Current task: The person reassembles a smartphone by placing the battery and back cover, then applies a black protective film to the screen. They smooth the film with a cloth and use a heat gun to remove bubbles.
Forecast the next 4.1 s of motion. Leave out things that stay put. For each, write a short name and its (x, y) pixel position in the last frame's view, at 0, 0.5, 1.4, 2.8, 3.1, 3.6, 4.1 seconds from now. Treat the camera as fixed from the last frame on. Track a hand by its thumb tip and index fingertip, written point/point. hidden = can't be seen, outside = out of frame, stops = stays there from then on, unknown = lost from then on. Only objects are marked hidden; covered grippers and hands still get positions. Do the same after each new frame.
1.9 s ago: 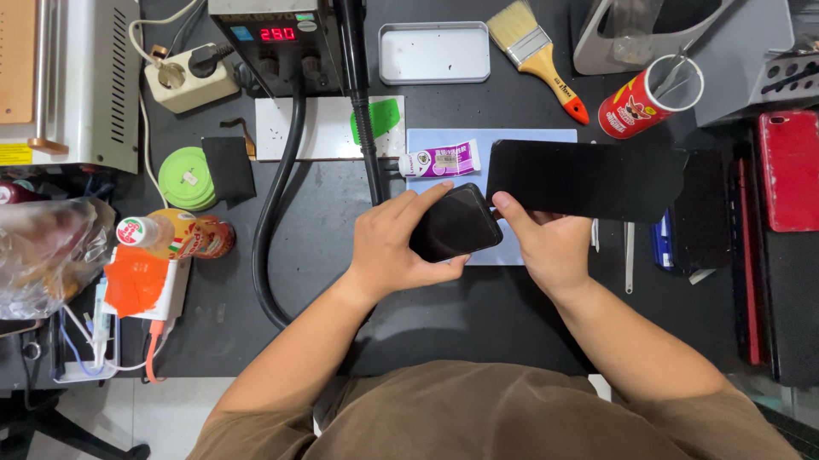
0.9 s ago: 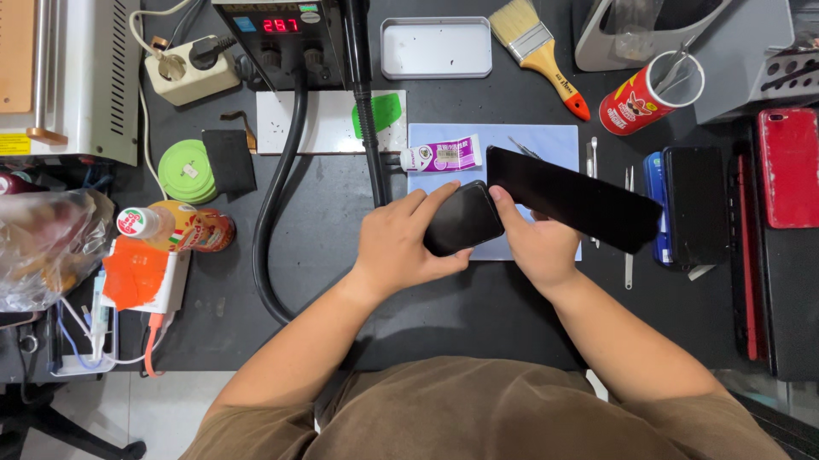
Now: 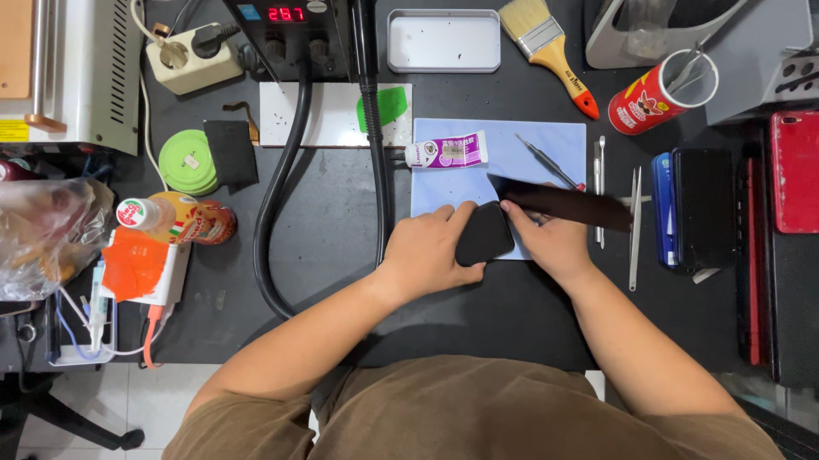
black smartphone: (471, 238) (471, 238) (474, 243) (479, 264) (478, 260) (478, 261) (477, 269)
thin black film sheet: (562, 203) (550, 199) (541, 195) (550, 238) (543, 227) (552, 242) (549, 221)
left hand: (481, 266)/(470, 210) (479, 265)/(461, 211) (479, 271)/(463, 215) (479, 290)/(477, 235) (479, 286)/(474, 235) (477, 279)/(480, 210) (474, 287)/(484, 221)
right hand: (505, 206)/(510, 198) (508, 203)/(511, 200) (510, 211)/(510, 201) (504, 241)/(501, 230) (501, 238)/(497, 229) (508, 248)/(506, 235) (501, 248)/(501, 243)

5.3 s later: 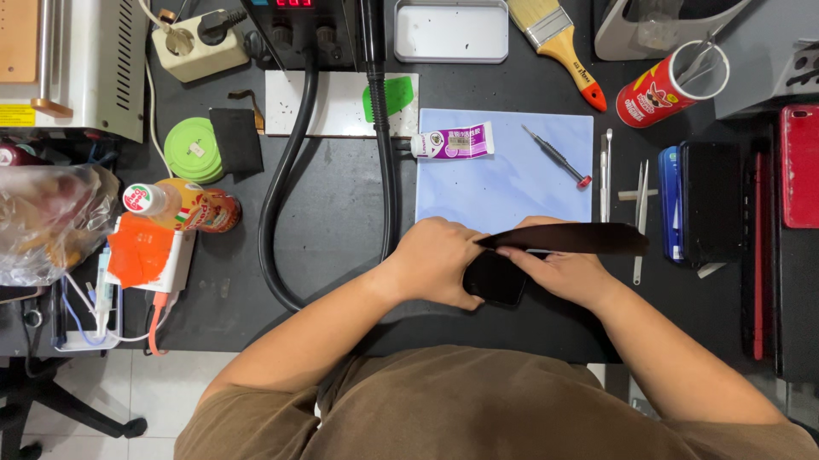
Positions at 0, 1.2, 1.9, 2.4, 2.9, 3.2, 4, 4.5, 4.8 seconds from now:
black smartphone: (482, 275) (482, 238) stops
thin black film sheet: (563, 238) (649, 194) (632, 212) (575, 234) (600, 207) (599, 202) (596, 205) (595, 192) (577, 225)
left hand: (476, 298)/(480, 256) (489, 261)/(478, 214) (489, 260)/(476, 214) (484, 270)/(469, 222) stops
right hand: (505, 253)/(502, 244) (565, 208)/(568, 198) (540, 220)/(546, 202) (524, 215)/(530, 209) (529, 215)/(529, 210) (528, 215)/(529, 205) (524, 217)/(527, 207) (525, 216)/(526, 206) (523, 221)/(527, 216)

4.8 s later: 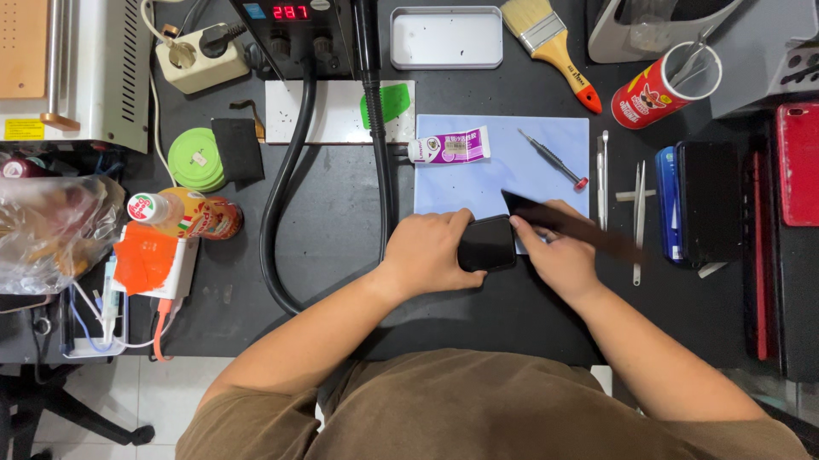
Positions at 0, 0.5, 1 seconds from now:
thin black film sheet: (571, 226) (574, 193) (551, 224)

